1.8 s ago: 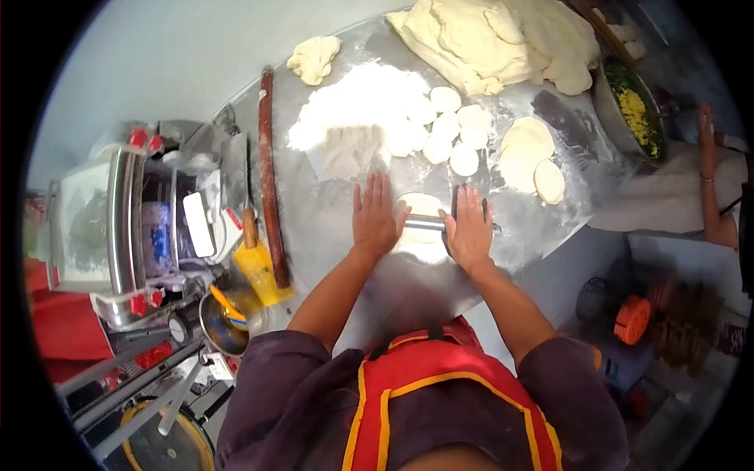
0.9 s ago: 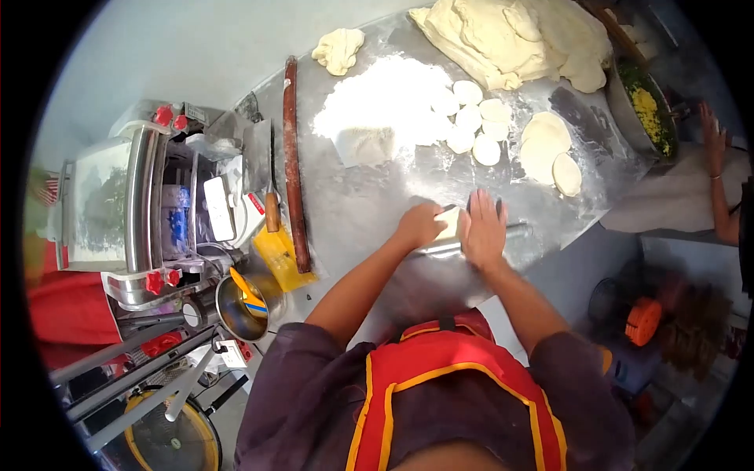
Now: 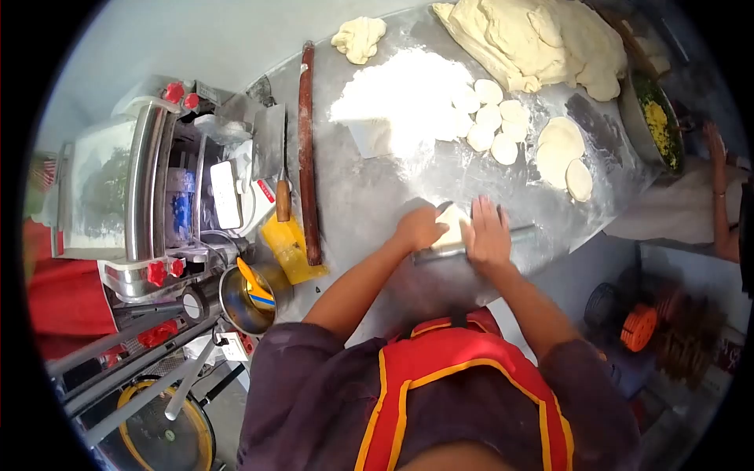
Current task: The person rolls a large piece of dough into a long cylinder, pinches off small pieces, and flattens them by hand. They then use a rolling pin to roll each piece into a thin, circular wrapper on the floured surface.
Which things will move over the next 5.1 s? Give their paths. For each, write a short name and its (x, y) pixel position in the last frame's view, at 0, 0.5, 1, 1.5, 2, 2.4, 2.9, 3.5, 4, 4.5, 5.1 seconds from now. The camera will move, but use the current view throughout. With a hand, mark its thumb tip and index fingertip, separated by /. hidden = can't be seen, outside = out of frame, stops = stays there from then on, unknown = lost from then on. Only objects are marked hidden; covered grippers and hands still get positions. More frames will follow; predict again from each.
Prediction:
metal rolling pin: (474, 245) (470, 232) (472, 229) (469, 220) (466, 220) (462, 239) (474, 266) (472, 265) (473, 264) (451, 247) (466, 180)
small round dough piece: (449, 227) (445, 224) (443, 229) (440, 228) (434, 228) (431, 226) (532, 185) (564, 134) (564, 134) hidden hidden
small round dough piece: (504, 150) (504, 150) (504, 150) (504, 150) (504, 150) (504, 150) (504, 150) (439, 220) (452, 213) (451, 234) (458, 199)
left hand: (445, 226)/(437, 225) (447, 214)/(441, 209) (447, 210)/(441, 207) (444, 214)/(434, 212) (438, 214)/(435, 211) (431, 218)/(425, 213) (522, 176)/(520, 170) (448, 235)/(452, 211) (480, 215)/(475, 177) (440, 236)/(431, 213) (456, 139)/(442, 108)
right hand: (466, 227)/(478, 204) (457, 204)/(471, 181) (454, 188)/(469, 167) (449, 187)/(463, 167) (445, 183)/(459, 160) (448, 207)/(461, 182) (458, 280)/(462, 246) (457, 277)/(461, 247) (456, 277)/(459, 246) (476, 262)/(479, 242) (495, 145)/(510, 122)

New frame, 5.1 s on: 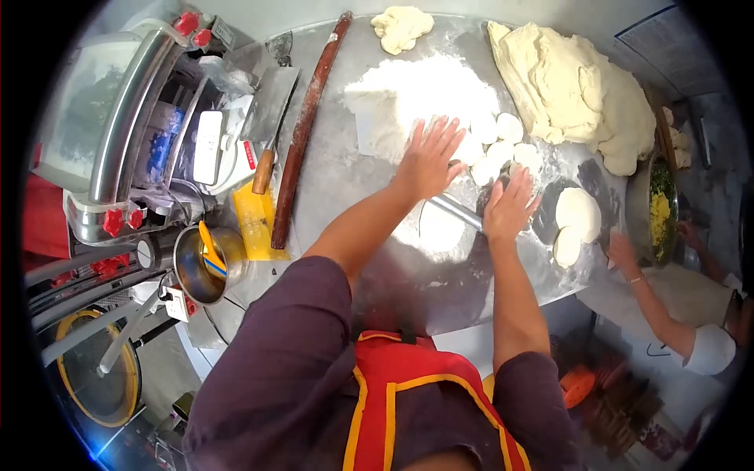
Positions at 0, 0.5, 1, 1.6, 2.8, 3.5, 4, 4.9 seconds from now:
metal rolling pin: (457, 211) (429, 256) (428, 272) (438, 231) (455, 288) (457, 268) (460, 255) (452, 265)
small round dough piece: (443, 226) (435, 236) (431, 255) (438, 236) (440, 249) (437, 248) (434, 251) (426, 239)
left hand: (463, 167)/(461, 131) (431, 236)/(431, 205) (402, 264)/(398, 233) (431, 206)/(426, 168) (440, 233)/(438, 223) (441, 239)/(438, 233) (444, 238)/(438, 231) (424, 237)/(419, 229)
right hand: (498, 186)/(523, 168) (451, 274)/(458, 258) (445, 289)/(457, 270) (468, 227)/(491, 205) (452, 273)/(475, 255) (461, 227)/(480, 210) (459, 214)/(479, 199) (449, 226)/(471, 208)

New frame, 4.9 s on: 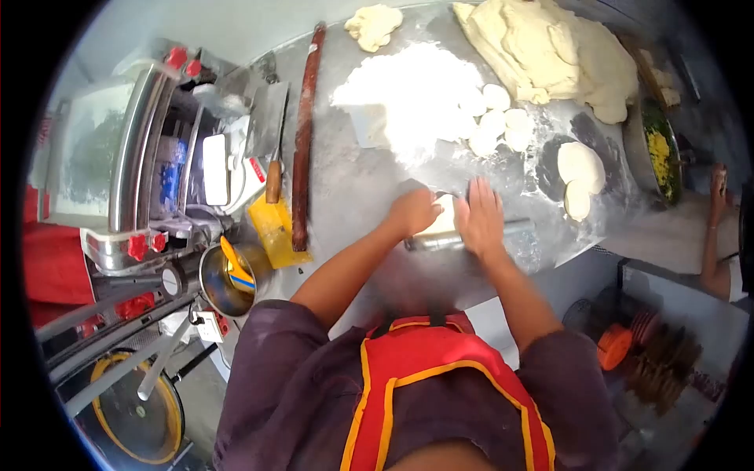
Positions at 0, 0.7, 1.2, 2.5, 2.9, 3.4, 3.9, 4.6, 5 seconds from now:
metal rolling pin: (469, 235) (476, 256) (474, 253) (462, 178) (445, 229) (460, 267) (437, 213) (437, 231) (466, 265)
small round dough piece: (439, 219) (572, 163) stops
small round dough piece: (483, 142) (486, 139) (453, 210) (450, 194) (446, 204) (438, 222) (435, 215) (436, 213) (426, 208)
left hand: (436, 213)/(430, 208) (497, 160)/(501, 137) (474, 216)/(481, 190) (459, 131)/(450, 100) (429, 247)/(417, 209) (421, 215)/(417, 206) (421, 200)/(408, 167) (425, 202)/(414, 181) (410, 182)/(405, 178)
right hand: (458, 199)/(475, 177) (459, 265)/(466, 236) (456, 264)/(464, 237) (494, 147)/(509, 124) (464, 251)/(478, 225) (482, 280)/(482, 263) (467, 205)/(482, 180) (464, 244)/(466, 229) (485, 277)/(489, 256)

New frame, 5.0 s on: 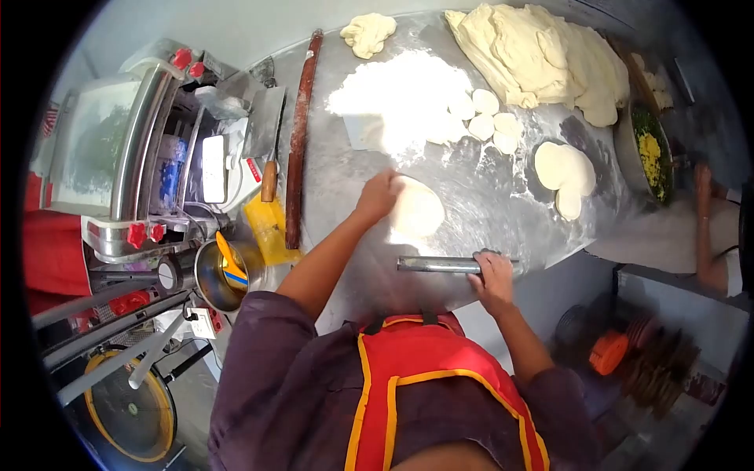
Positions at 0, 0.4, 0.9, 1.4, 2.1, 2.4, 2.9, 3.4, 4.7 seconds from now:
metal rolling pin: (455, 265) (465, 246) (457, 244) (455, 237) (449, 234) (451, 224) (450, 260) stops
small round dough piece: (415, 208) (456, 224) (440, 221) (434, 221) (430, 217) (427, 207) (540, 194) (556, 173) (556, 173)
small round dough piece: hidden hidden hidden hidden hidden hidden (455, 129) (473, 139) (445, 206)
left hand: (400, 184)/(395, 180) (451, 216)/(449, 210) (436, 211)/(433, 208) (438, 213)/(432, 207) (434, 193)/(432, 189) (422, 198)/(418, 196) (496, 151)/(498, 137) (503, 153)/(498, 142) (473, 213)/(476, 181)
right hand: (474, 276)/(478, 256) (475, 223)/(490, 205) (466, 222)/(482, 200) (461, 209)/(473, 189) (454, 207)/(465, 187) (448, 194)/(464, 173) (443, 267)/(455, 236) stops

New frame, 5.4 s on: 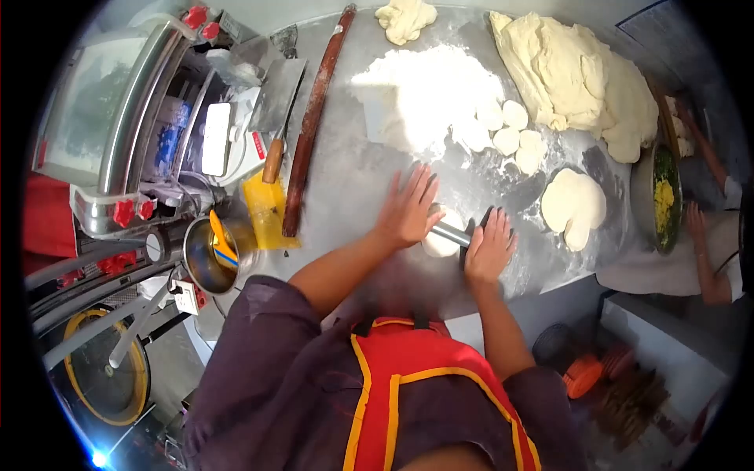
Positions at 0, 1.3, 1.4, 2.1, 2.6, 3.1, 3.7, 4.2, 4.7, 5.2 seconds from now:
metal rolling pin: (448, 232) (467, 283) (468, 274) (482, 233) (476, 239) (476, 238) (468, 249) (469, 251) (467, 270) (469, 270)
small round dough piece: (443, 232) (437, 218) (446, 245) (446, 231) (440, 228) (437, 228) (434, 222) (427, 225) (571, 200) (571, 200)
small round dough piece: (472, 137) (472, 137) (472, 137) (472, 137) (472, 137) (472, 137) (472, 137) (472, 137) (480, 129) (449, 219)
left hand: (440, 215)/(436, 179) (427, 211)/(431, 197) (442, 236)/(447, 223) (467, 221)/(460, 213) (453, 221)/(449, 210) (450, 220)/(446, 211) (443, 204)/(437, 200) (443, 221)/(440, 212) (486, 143)/(490, 125) (468, 226)/(476, 195)
right hand: (478, 231)/(495, 210) (463, 285)/(479, 265) (467, 258)/(486, 242) (478, 189)/(498, 175) (471, 196)/(489, 182) (466, 191)/(485, 177) (461, 221)/(478, 205) (454, 234)/(476, 211) (445, 275)/(461, 249) (446, 274)/(462, 249)

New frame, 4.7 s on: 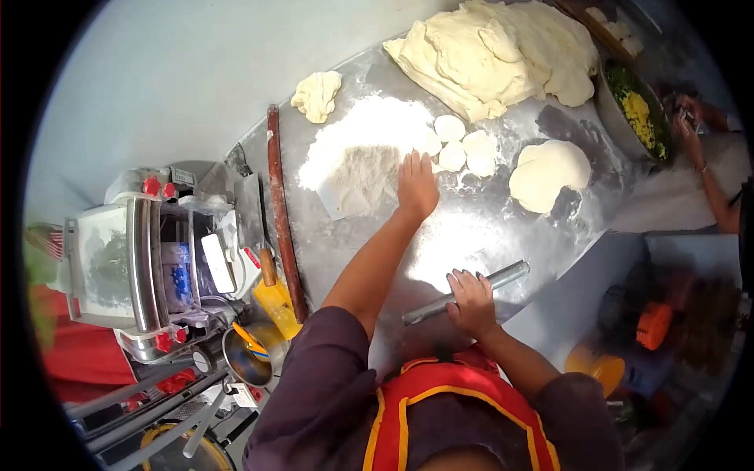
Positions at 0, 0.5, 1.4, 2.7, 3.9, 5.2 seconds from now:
metal rolling pin: (467, 293) (467, 293) (438, 290) (464, 301) (447, 272) (449, 302)
small round dough piece: (416, 162) (425, 257) (428, 276) (430, 256) (424, 266) (406, 272)
left hand: (431, 171)/(427, 153) (448, 254)/(442, 224) (407, 296)/(391, 272) (419, 246)/(414, 236) (421, 258)/(418, 253) (399, 260)/(398, 256)
right hand: (449, 305)/(451, 277) (449, 305)/(452, 278) (453, 297)/(458, 275) (474, 310)/(471, 286) (430, 238)/(439, 213) (443, 293)/(448, 268)

